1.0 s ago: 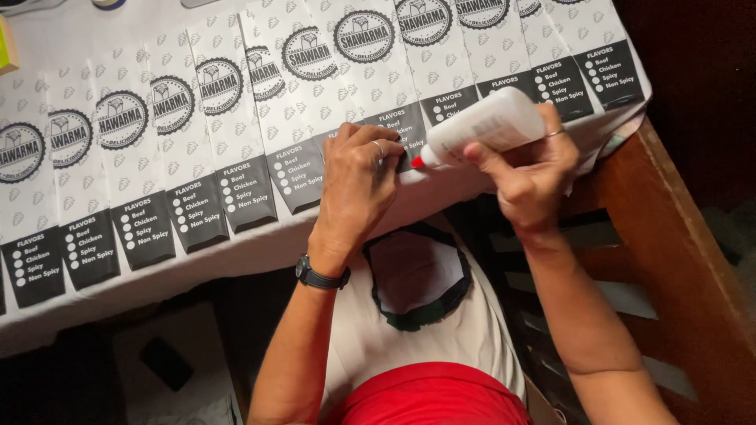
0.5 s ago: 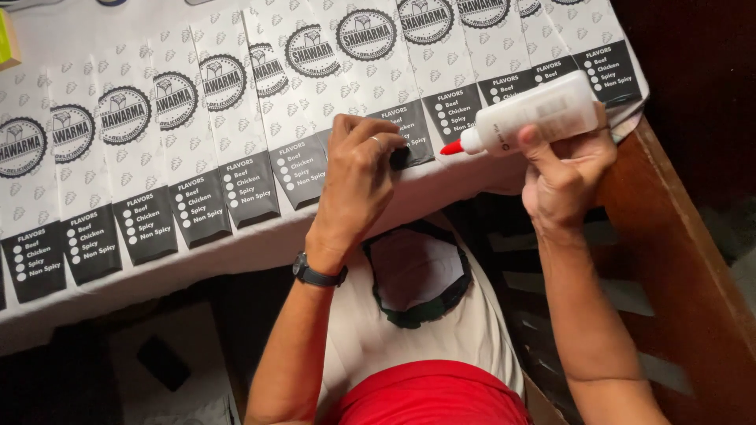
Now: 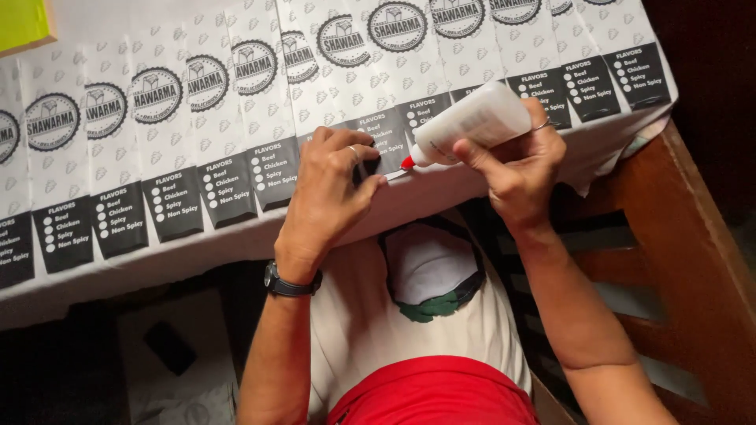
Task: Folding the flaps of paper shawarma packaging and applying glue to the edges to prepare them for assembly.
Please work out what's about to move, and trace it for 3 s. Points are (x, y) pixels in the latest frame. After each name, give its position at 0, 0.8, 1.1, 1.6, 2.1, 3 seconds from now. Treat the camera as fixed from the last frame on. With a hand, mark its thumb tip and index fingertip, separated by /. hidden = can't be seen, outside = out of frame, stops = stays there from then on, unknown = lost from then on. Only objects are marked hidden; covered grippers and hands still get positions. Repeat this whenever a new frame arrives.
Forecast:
white glue bottle with red nozzle: (470, 124) (473, 124) (439, 136) (495, 116) (550, 118) (586, 165)
left hand: (381, 183)/(377, 165) (381, 167)/(378, 162) (362, 157)/(379, 164) (334, 161)/(336, 158) (464, 265)/(461, 283) (475, 290)/(485, 298)
right hand: (458, 146)/(493, 127) (460, 144)/(498, 127) (428, 156)/(460, 135) (485, 121)/(519, 103) (569, 125)/(554, 109) (594, 167)/(594, 147)

